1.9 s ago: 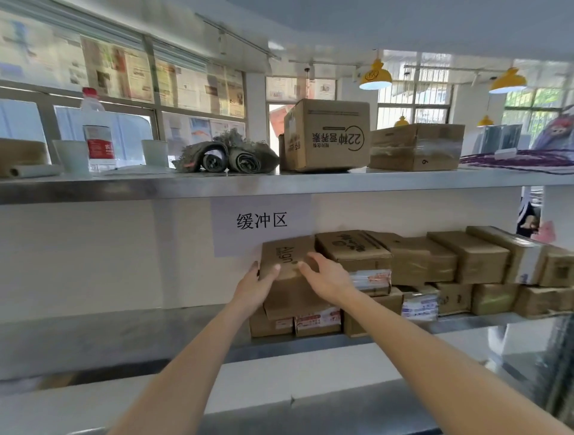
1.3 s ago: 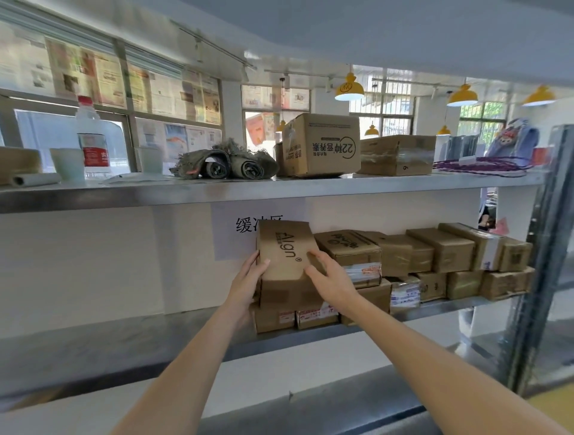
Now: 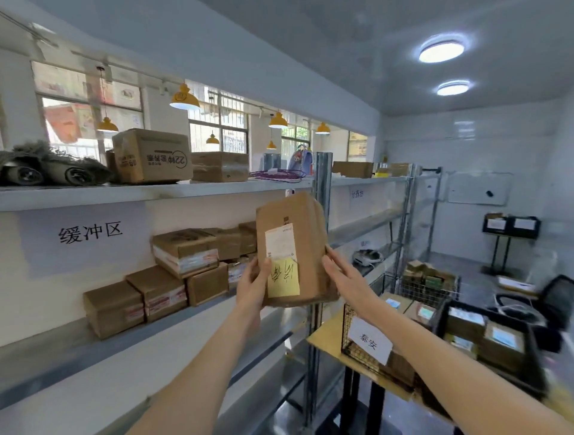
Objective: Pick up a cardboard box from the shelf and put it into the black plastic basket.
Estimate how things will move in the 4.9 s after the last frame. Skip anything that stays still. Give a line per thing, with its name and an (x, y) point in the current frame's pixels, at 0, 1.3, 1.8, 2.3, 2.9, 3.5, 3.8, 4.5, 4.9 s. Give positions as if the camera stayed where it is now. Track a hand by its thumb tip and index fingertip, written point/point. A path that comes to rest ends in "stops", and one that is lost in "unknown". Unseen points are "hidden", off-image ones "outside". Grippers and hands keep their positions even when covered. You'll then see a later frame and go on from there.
long cardboard box with yellow note: (294, 251) (473, 274) (475, 301) (499, 340) (511, 357) stops
left hand: (271, 260)/(262, 258) (454, 274)/(441, 265) (464, 303)/(454, 298) (486, 344)/(478, 338) (494, 369)/(492, 362) (444, 292)/(432, 280) (396, 260)/(379, 245) (240, 264)/(213, 250) (158, 286)/(124, 276)
right hand: (320, 259)/(324, 245) (493, 285)/(496, 277) (508, 308)/(517, 306) (528, 350)/(537, 351) (526, 362)/(533, 352) (469, 300)/(469, 290) (411, 264)/(409, 249) (271, 257)/(265, 238) (193, 277)/(187, 260)

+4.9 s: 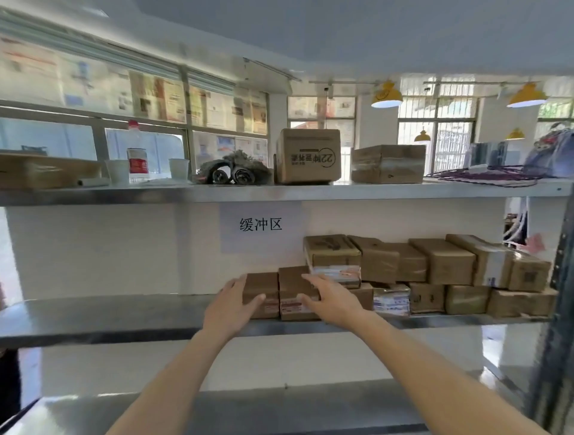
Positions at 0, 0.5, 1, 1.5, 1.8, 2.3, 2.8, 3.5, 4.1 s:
small cardboard box with blue note: (262, 294) (262, 294) (245, 291) (238, 271) (228, 257) (242, 249) (302, 238) outside outside
left hand: (264, 292)/(246, 271) (247, 285)/(233, 275) (236, 282)/(227, 282) (227, 267)/(224, 260) (219, 255)/(222, 254) (233, 252)/(231, 244) (286, 241)/(284, 227) outside outside
right hand: (298, 294)/(303, 271) (262, 286)/(269, 276) (244, 282)/(251, 274) (245, 273)/(250, 258) (225, 254)/(238, 248) (253, 253)/(258, 236) (309, 240)/(328, 230) outside unknown

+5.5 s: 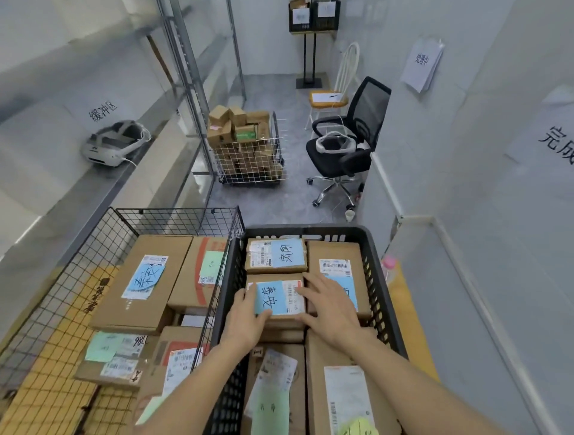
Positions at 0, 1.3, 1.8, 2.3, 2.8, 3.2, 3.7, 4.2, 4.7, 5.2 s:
right hand: (296, 310)/(296, 281) outside unknown

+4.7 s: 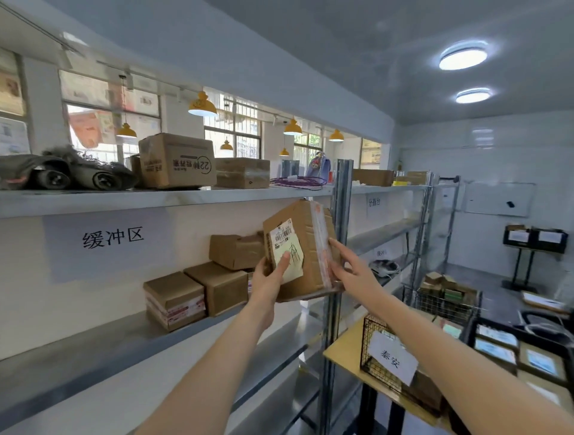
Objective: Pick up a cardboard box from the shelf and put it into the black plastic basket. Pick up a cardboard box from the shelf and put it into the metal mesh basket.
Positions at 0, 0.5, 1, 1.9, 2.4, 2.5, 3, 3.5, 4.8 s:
white-taped cardboard box with pale green note: (300, 250) (381, 246) (463, 264) (497, 330) (501, 372) (496, 376) (492, 382) (496, 374) hidden
left hand: (291, 255)/(275, 255) (370, 256)/(351, 245) (455, 265)/(434, 252) (488, 318)/(476, 312) (495, 355)/(486, 349) (494, 363)/(489, 355) (493, 385)/(491, 369) (498, 365)/(488, 346) (218, 289)/(182, 273)
right hand: (330, 261)/(329, 239) (400, 254)/(404, 240) (488, 271)/(482, 263) (520, 317)/(534, 327) (531, 354)/(539, 360) (526, 360)/(535, 363) (517, 385)/(512, 374) (513, 366)/(508, 355) (240, 281)/(235, 262)

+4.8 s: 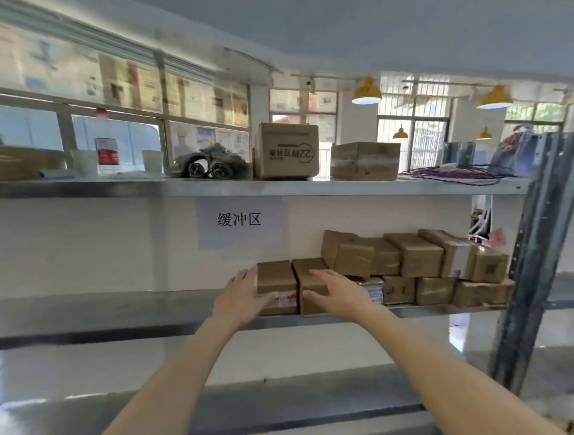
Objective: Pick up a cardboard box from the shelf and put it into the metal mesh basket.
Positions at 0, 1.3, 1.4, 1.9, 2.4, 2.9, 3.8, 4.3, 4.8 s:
red-taped cardboard box with pink note: (277, 287) (255, 282) (250, 275) (229, 282) (277, 288) (472, 322) outside outside outside
left hand: (279, 291)/(256, 264) (239, 267)/(242, 271) (233, 265)/(236, 264) (209, 271)/(222, 271) (276, 289)/(275, 278) (442, 304)/(422, 276) outside outside outside
right hand: (303, 289)/(310, 265) (264, 274)/(268, 262) (263, 275)/(267, 261) (234, 283)/(247, 268) (309, 277)/(319, 260) (501, 316)/(520, 285) outside outside outside

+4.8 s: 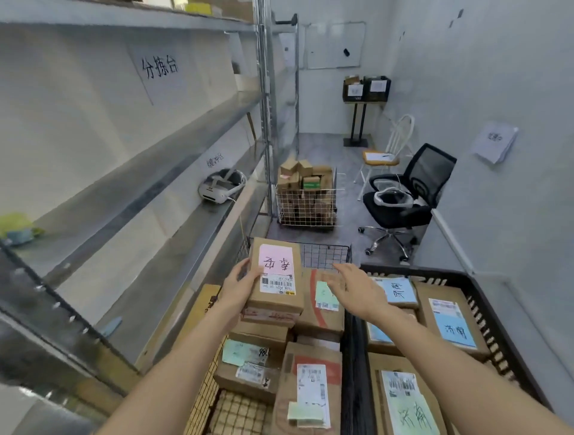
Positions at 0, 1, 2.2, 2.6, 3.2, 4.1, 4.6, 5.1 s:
red-taped cardboard box with pink note: (274, 280) (330, 273) (333, 281) (333, 281) (331, 272) (294, 282) (256, 324) (240, 382)
left hand: (262, 266)/(251, 259) (320, 268)/(315, 264) outside (222, 300)/(190, 274) (320, 280)/(308, 265) (290, 290)/(272, 278) (251, 346)/(216, 319) (248, 400)/(234, 389)
right hand: (328, 277)/(335, 260) (341, 276)/(350, 258) (58, 391)/(66, 319) (272, 282)/(277, 249) (331, 280)/(342, 267) (301, 288)/(301, 265) (269, 325)/(264, 297) (259, 377)/(242, 349)

